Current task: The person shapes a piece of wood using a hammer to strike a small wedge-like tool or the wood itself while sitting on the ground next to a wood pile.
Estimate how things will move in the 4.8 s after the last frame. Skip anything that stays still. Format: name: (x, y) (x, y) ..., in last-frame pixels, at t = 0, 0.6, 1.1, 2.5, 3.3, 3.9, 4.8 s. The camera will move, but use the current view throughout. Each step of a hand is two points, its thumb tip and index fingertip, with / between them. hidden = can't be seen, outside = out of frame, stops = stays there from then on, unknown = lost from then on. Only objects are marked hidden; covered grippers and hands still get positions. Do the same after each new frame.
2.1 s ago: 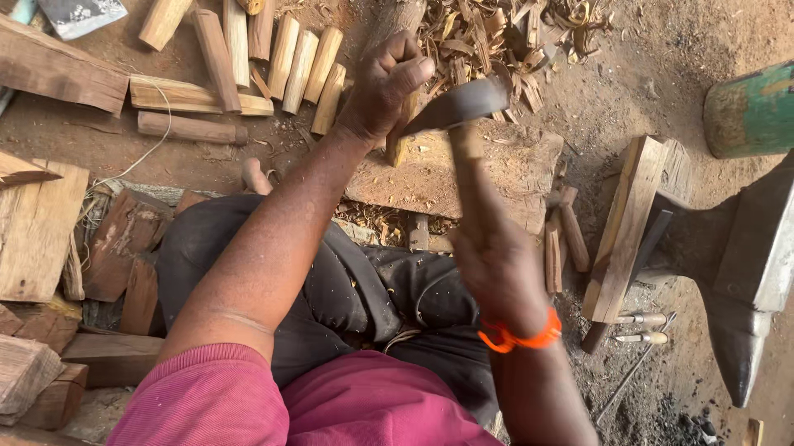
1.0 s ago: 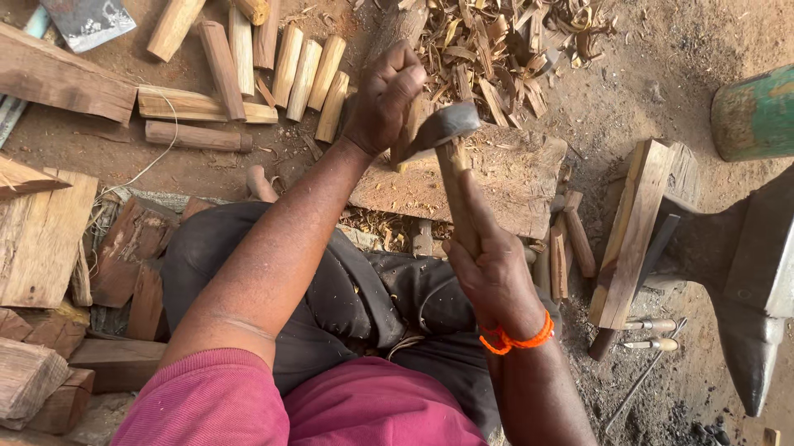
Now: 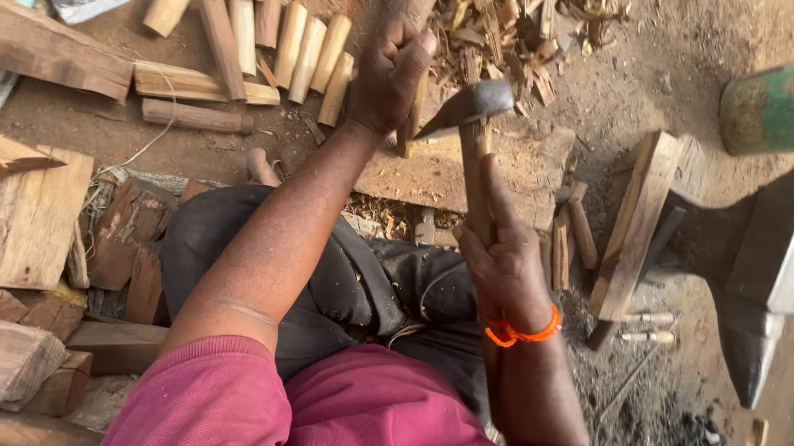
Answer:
adze with curved steel head and wooden handle: (476, 144) (530, 137) (519, 137) (449, 157) (453, 155) (522, 141) (542, 132)
short faceted wooden handle blank: (412, 114) (412, 112) (406, 111) (389, 94) (391, 95) (398, 113) (398, 115)
left hand: (421, 41)/(400, 61) (442, 50)/(409, 54) (433, 56)/(410, 59) outside/(416, 38) (401, 3)/(413, 48) (425, 53)/(421, 70) (429, 61)/(420, 82)
right hand: (463, 233)/(493, 160) (489, 235)/(541, 168) (482, 230)/(526, 162) (436, 234)/(469, 166) (438, 230)/(472, 161) (483, 238)/(540, 160) (488, 234)/(544, 152)

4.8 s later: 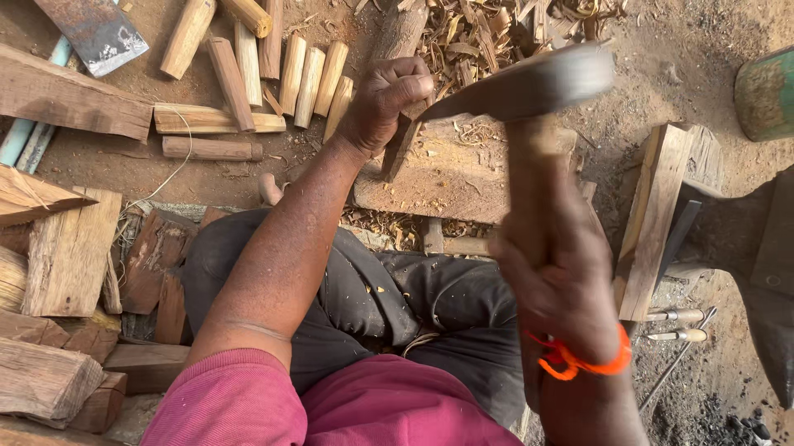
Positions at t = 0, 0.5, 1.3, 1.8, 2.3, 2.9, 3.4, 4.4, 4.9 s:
adze with curved steel head and wooden handle: (533, 144) (521, 166) (507, 169) (464, 184) (448, 175) (452, 182) (455, 183) (453, 183) (561, 154)
short faceted wooden handle blank: (402, 138) (401, 138) (399, 135) (429, 63) (398, 74) (396, 130) (397, 136) stops
left hand: (426, 86)/(421, 105) (426, 85)/(422, 103) (421, 74)/(418, 92) (390, 36)/(377, 39) (404, 86)/(410, 62) (403, 74)/(426, 94) (404, 75)/(422, 96) (400, 70)/(411, 91) (417, 78)/(412, 102)
right hand: (491, 244)/(537, 163) (487, 257)/(534, 181) (475, 262)/(528, 184) (455, 254)/(476, 192) (443, 242)/(463, 176) (443, 249)/(464, 185) (443, 248)/(468, 187) (440, 247)/(467, 185) (511, 248)/(581, 167)

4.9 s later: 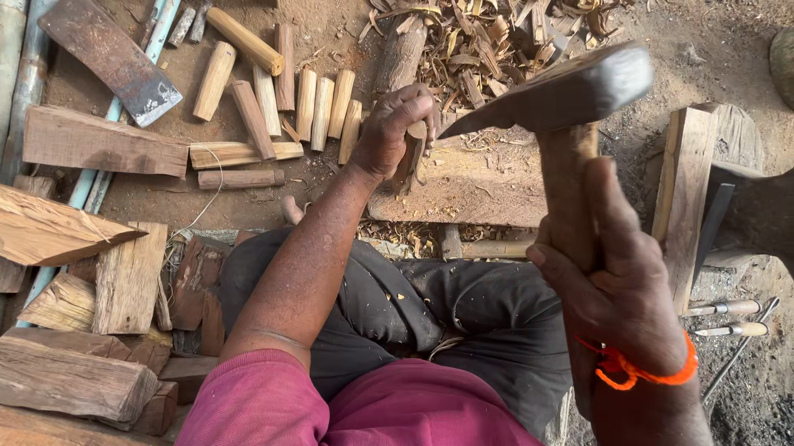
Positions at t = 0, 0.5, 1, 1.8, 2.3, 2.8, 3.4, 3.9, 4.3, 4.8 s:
adze with curved steel head and wooden handle: (568, 159) (552, 149) (529, 179) (488, 165) (473, 174) (475, 171) (490, 183) (472, 186) (456, 191) (451, 200)
short faceted wooden handle blank: (411, 156) (412, 153) (423, 174) (413, 167) (412, 165) (413, 161) (417, 163) (415, 158) stops
left hand: (425, 100)/(424, 122) (429, 107)/(436, 111) (441, 131)/(456, 123) (430, 113)/(433, 132) (428, 111)/(432, 130) (429, 110)/(431, 129) (426, 102)/(427, 124) (420, 98)/(422, 115) (413, 92)/(419, 110) (413, 99)/(422, 117)
right hand: (529, 255)/(590, 169) (517, 245)/(561, 155) (518, 265)/(555, 186) (498, 256)/(524, 174) (482, 258)/(503, 179) (482, 254)/(501, 173) (488, 265)/(505, 188) (476, 264)/(486, 191) (469, 263)/(476, 190) (467, 268)/(471, 196)

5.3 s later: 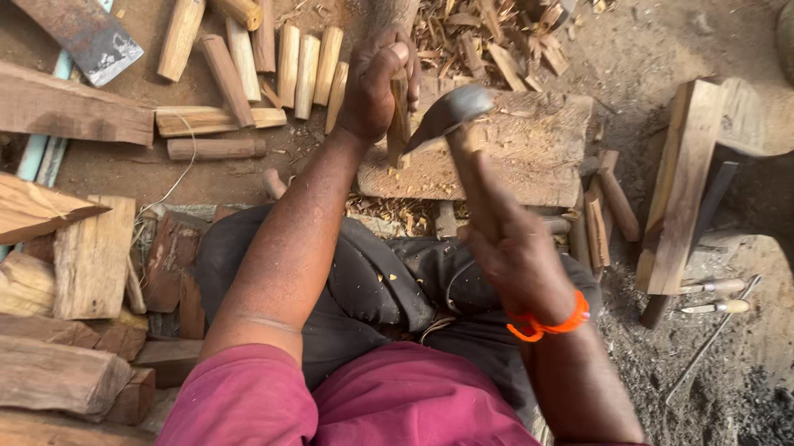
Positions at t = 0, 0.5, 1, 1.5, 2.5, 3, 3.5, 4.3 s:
adze with curved steel head and wooden handle: (465, 145) (467, 150) (473, 153) (461, 150) (482, 131) (501, 121) (512, 115) (442, 150)
left hand: (397, 43)/(407, 68) (389, 45)/(403, 66) (396, 51)/(404, 70) (397, 52)/(400, 78) (390, 40)/(398, 65) (389, 38)/(398, 59) (404, 38)/(397, 61) (394, 43)/(391, 68)
right hand: (467, 229)/(485, 149) (470, 231)/(486, 153) (474, 233)/(492, 159) (460, 237)/(468, 157) (482, 226)/(498, 144) (487, 220)/(513, 140) (496, 210)/(528, 127) (462, 221)/(459, 145)

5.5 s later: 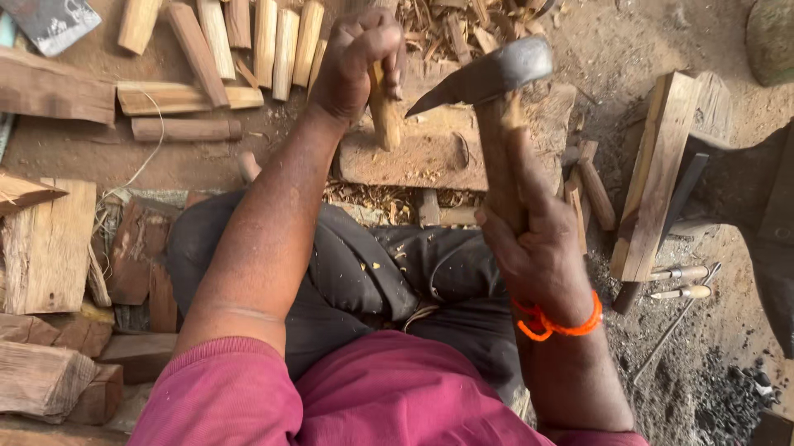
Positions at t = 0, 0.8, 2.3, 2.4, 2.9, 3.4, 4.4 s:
adze with curved steel head and wooden handle: (500, 123) (445, 155) (523, 116) (512, 120) (495, 123) (475, 120) (462, 119)
left hand: (395, 32)/(387, 52) (382, 4)/(395, 33) (388, 32)/(387, 59) (386, 36)/(387, 65) (382, 29)/(385, 60) (378, 20)/(383, 42) (401, 36)/(394, 59)
right hand: (485, 215)/(510, 136) (445, 230)/(457, 163) (483, 225)/(519, 142) (473, 220)/(504, 137) (472, 220)/(513, 140) (456, 212)/(481, 134) (457, 208)/(481, 130)

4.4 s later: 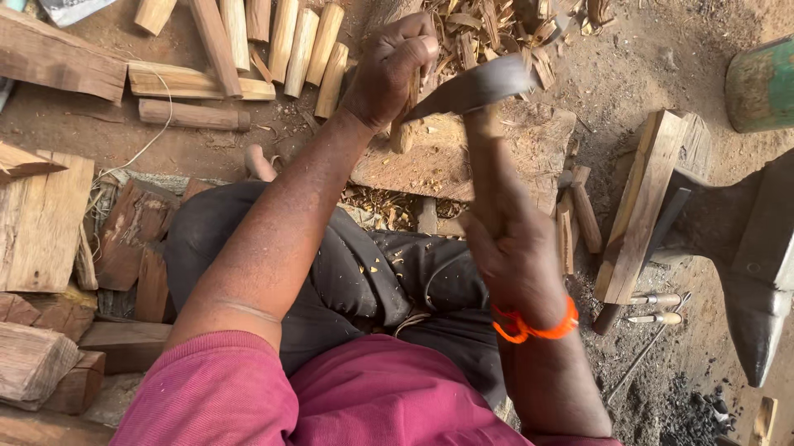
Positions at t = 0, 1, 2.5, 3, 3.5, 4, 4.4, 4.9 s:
adze with curved steel head and wooden handle: (485, 133) (466, 143) (482, 139) (491, 147) (509, 133) (526, 132) (461, 156) (465, 163)
short faceted wooden handle blank: (406, 105) (407, 114) (409, 115) (412, 113) (403, 116) (403, 104) (406, 108) (405, 87)
left hand: (428, 45)/(417, 66) (442, 51)/(416, 74) (435, 42)/(419, 72) (439, 38)/(417, 66) (428, 38)/(412, 64) (419, 41)/(415, 61) (422, 39)/(410, 60) (417, 11)/(428, 19)
right hand: (470, 218)/(505, 145) (466, 221)/(494, 151) (470, 220)/(504, 144) (477, 227)/(506, 160) (487, 218)/(529, 143) (492, 225)/(538, 156) (461, 230)/(482, 157) (454, 234)/(478, 168)

